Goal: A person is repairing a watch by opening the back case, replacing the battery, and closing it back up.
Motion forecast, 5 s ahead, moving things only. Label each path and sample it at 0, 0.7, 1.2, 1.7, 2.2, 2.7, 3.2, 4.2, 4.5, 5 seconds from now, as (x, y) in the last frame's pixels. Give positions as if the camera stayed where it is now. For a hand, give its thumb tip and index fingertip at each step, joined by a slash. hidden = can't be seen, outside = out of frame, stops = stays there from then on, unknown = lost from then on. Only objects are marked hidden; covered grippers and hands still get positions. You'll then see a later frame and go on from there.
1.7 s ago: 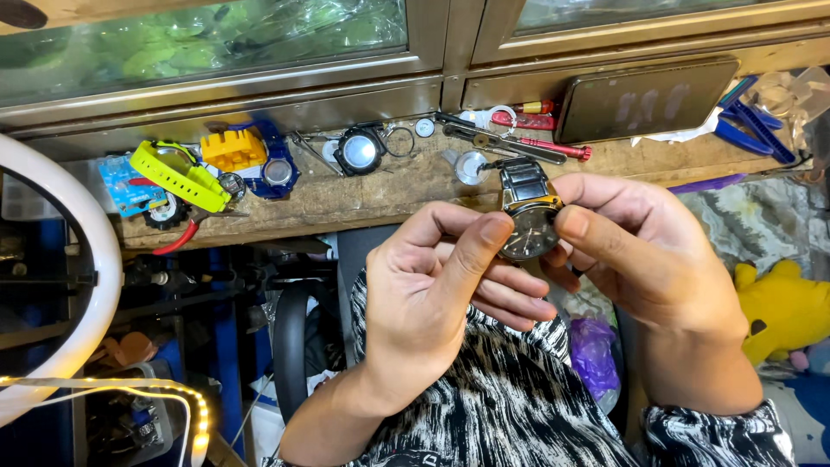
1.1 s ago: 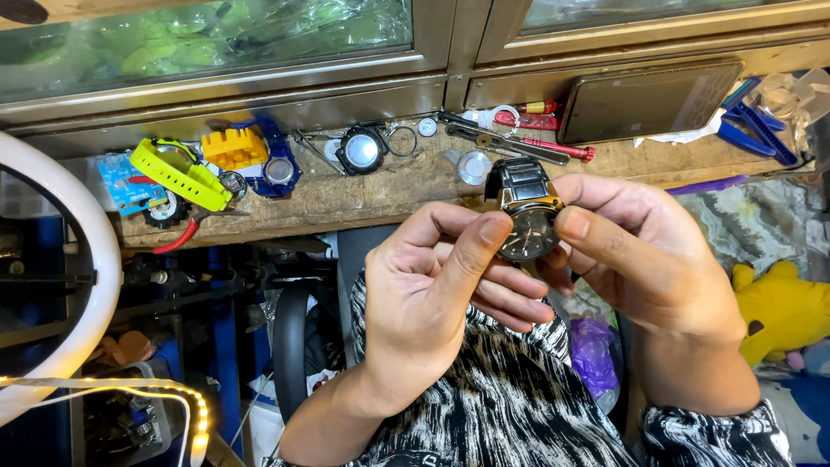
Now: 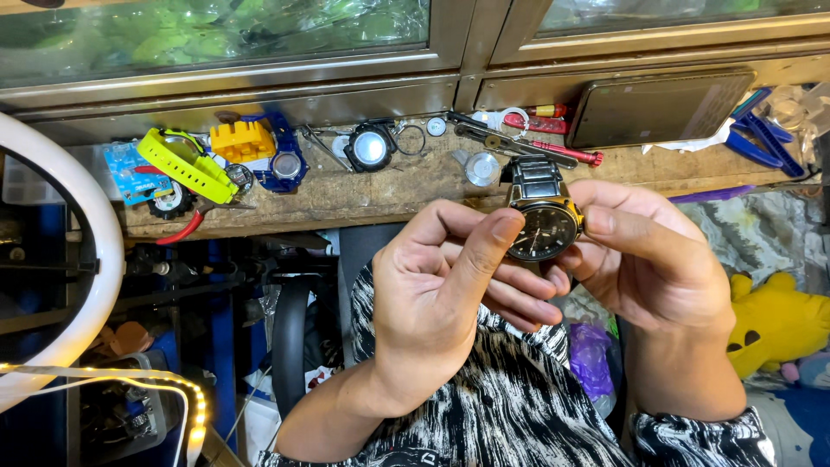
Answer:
black and gold metal wristwatch: (542, 228) (540, 220) (479, 202) (446, 186) (413, 193) (414, 198) (420, 204) (432, 203) (431, 207) (436, 211)
thin metal tweezers: hidden hidden hidden hidden (495, 154) (509, 148) (450, 211) (467, 217) (483, 215) (492, 212)
left hand: (512, 224)/(508, 239) (503, 222)/(506, 221) (457, 229)/(459, 184) (440, 221)/(427, 168) (417, 212)/(395, 178) (418, 213)/(395, 186) (423, 214)/(417, 173) (431, 218)/(430, 170) (435, 218)/(429, 172) (445, 221)/(438, 178)
right hand: (592, 222)/(547, 223) (588, 223)/(558, 211) (521, 227)/(504, 206) (504, 278)/(450, 272) (507, 170)/(508, 157) (520, 163)/(528, 146) (465, 220)/(461, 207) (485, 223)/(487, 213) (482, 224)/(475, 205) (478, 224)/(479, 195)

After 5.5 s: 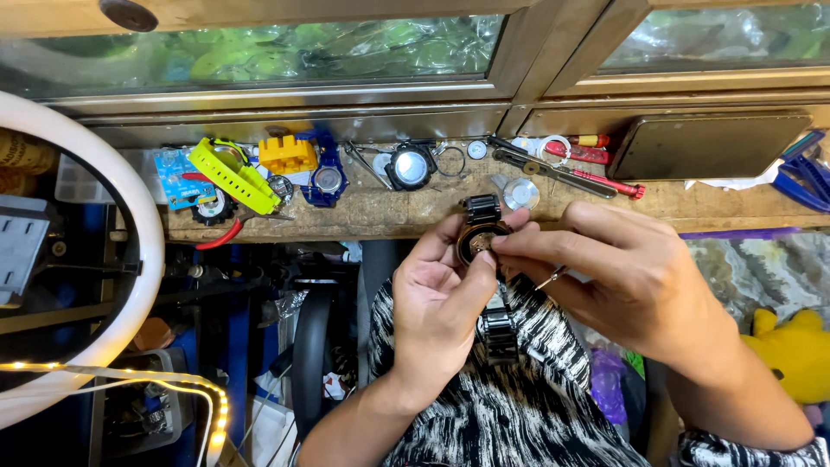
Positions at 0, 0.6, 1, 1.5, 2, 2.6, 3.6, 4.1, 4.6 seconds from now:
thin metal tweezers: (550, 278) (530, 289) (524, 282) (540, 257) (536, 276) (544, 258) (515, 259) (519, 254) (519, 253)
left hand: (494, 253)/(496, 214) (487, 253)/(479, 231) (484, 244)/(488, 215) (494, 257)/(483, 217) (492, 252)/(475, 230) (490, 252)/(481, 211) (492, 252)/(496, 206) (496, 248)/(493, 201) (501, 245)/(501, 204)
right hand: (518, 264)/(504, 240) (505, 276)/(507, 247) (501, 269)/(500, 237) (512, 266)/(522, 241) (511, 264)/(518, 237) (545, 284)/(537, 231) (529, 281)/(532, 268) (536, 278)/(535, 261) (534, 278)/(534, 261)

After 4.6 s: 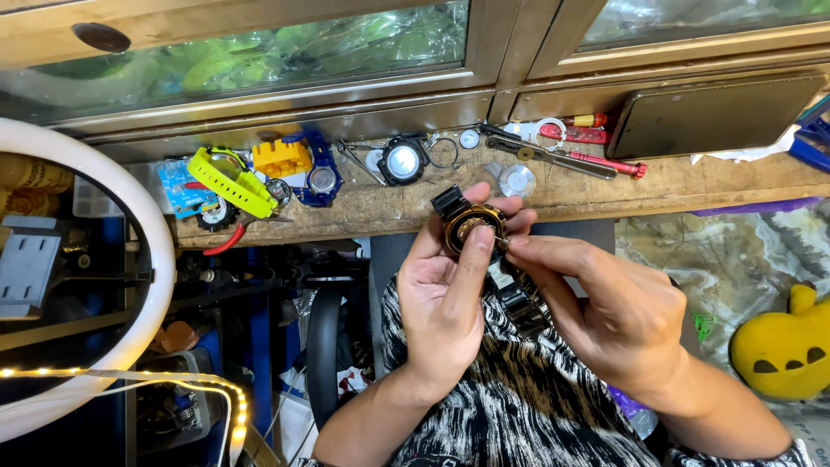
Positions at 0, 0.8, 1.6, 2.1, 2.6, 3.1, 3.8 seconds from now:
black and gold metal wristwatch: (473, 231) (475, 231) (486, 227) (494, 212) (466, 184) (493, 173) (468, 174)
thin metal tweezers: (506, 241) (520, 239) (524, 206) (521, 200) (618, 179) (589, 120) (597, 110)
left hand: (485, 235)/(485, 192) (490, 233)/(487, 193) (499, 230)/(498, 185) (495, 215)/(512, 191) (474, 200)/(452, 169) (472, 186)/(456, 175) (449, 186)/(430, 189)
right hand: (522, 266)/(520, 249) (535, 269)/(531, 245) (522, 248)/(508, 211) (516, 231)/(515, 218) (605, 211)/(600, 205) (583, 149)/(588, 145) (583, 145)/(588, 143)

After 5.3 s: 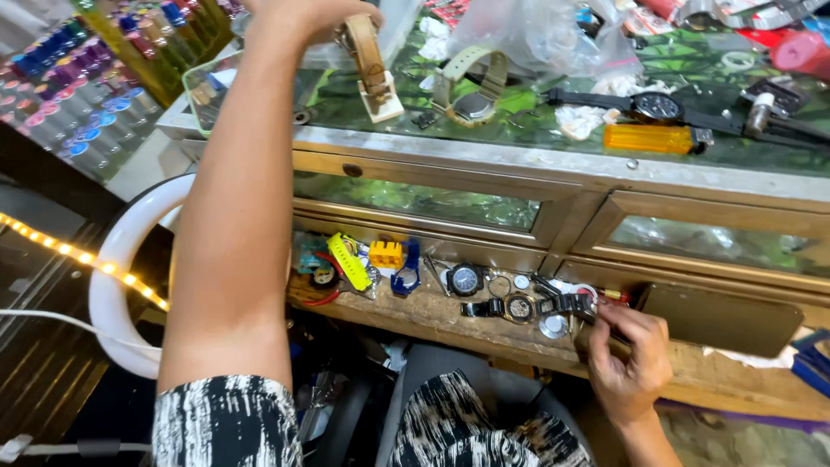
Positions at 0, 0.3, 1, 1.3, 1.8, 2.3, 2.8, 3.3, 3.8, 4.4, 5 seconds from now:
thin metal tweezers: (595, 309) (610, 303) (638, 331) (575, 328) hidden hidden hidden hidden hidden hidden hidden
black and yellow battery tester: hidden hidden (489, 300) (526, 315) (540, 324) (548, 332) (551, 334) (550, 333) (485, 320) (455, 315) (477, 321)
small button cell battery: hidden hidden hidden hidden (556, 324) (560, 338) (564, 340) (567, 336) (500, 317) (461, 318) (486, 322)
left hand: (382, 19)/(345, 21) (364, 63)/(334, 88) (508, 333)/(438, 276) (537, 352)/(481, 285) (546, 359)/(502, 292) (542, 376)/(512, 299) (548, 384)/(517, 300) (552, 378)/(521, 290) (509, 366)/(461, 281) (476, 357)/(428, 276) (495, 369)/(439, 283)
right hand: (604, 316)/(607, 311) (615, 312)/(618, 313) (639, 333)/(645, 327) (572, 346)/(583, 342) (566, 339)/(568, 329) (571, 346)/(575, 332) (575, 352)/(576, 339) (576, 348)/(578, 336) (512, 329)/(512, 308) (474, 331)/(474, 309) (501, 343)/(494, 317)

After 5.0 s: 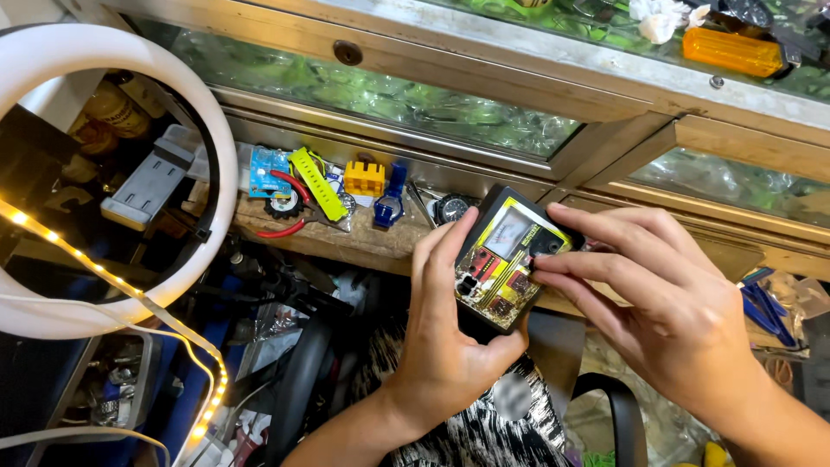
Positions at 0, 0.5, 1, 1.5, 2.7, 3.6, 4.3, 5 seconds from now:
black and yellow battery tester: (510, 261) (536, 278) (575, 295) (569, 295) (531, 294) (551, 284) (570, 297) (576, 294)
small button cell battery: (530, 263) (557, 285) (593, 299) (596, 297) hidden (590, 278) (598, 301) (606, 299)
left hand: (521, 314)/(467, 213) (549, 338)/(519, 225) (591, 357)/(563, 247) (594, 361)/(563, 247) (556, 352)/(515, 247) (563, 341)/(516, 233) (568, 361)/(532, 247) (573, 358)/(535, 238)
right hand: (550, 288)/(541, 258) (575, 307)/(574, 276) (607, 327)/(611, 301) (607, 320)/(626, 298) (776, 73)/(778, 62) (614, 306)/(610, 275) (625, 321)/(613, 294) (620, 331)/(621, 297)

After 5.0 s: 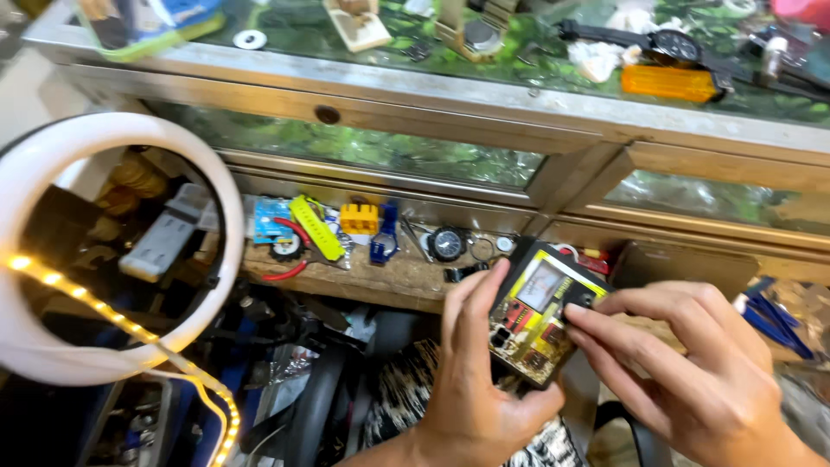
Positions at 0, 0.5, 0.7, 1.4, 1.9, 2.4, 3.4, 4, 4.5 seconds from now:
black and yellow battery tester: (539, 313) (560, 319) (574, 319) (571, 309) (566, 307) (566, 311) (571, 312) (577, 312) (584, 313)
small button cell battery: (564, 315) (586, 326) (598, 327) (596, 311) (591, 311) (592, 313) (599, 314) (606, 316) (614, 319)
left hand: (546, 376)/(496, 263) (563, 382)/(528, 258) (575, 388)/(545, 266) (568, 366)/(529, 254) (559, 367)/(525, 256) (560, 371)/(524, 259) (565, 373)/(530, 260) (570, 373)/(535, 259) (577, 376)/(543, 261)
right hand: (581, 345)/(577, 313) (601, 344)/(595, 310) (614, 344)/(614, 318) (618, 338)/(604, 316) (617, 341)/(595, 317) (616, 340)/(596, 316) (624, 345)/(603, 318) (632, 348)/(610, 321) (641, 350)/(621, 325)

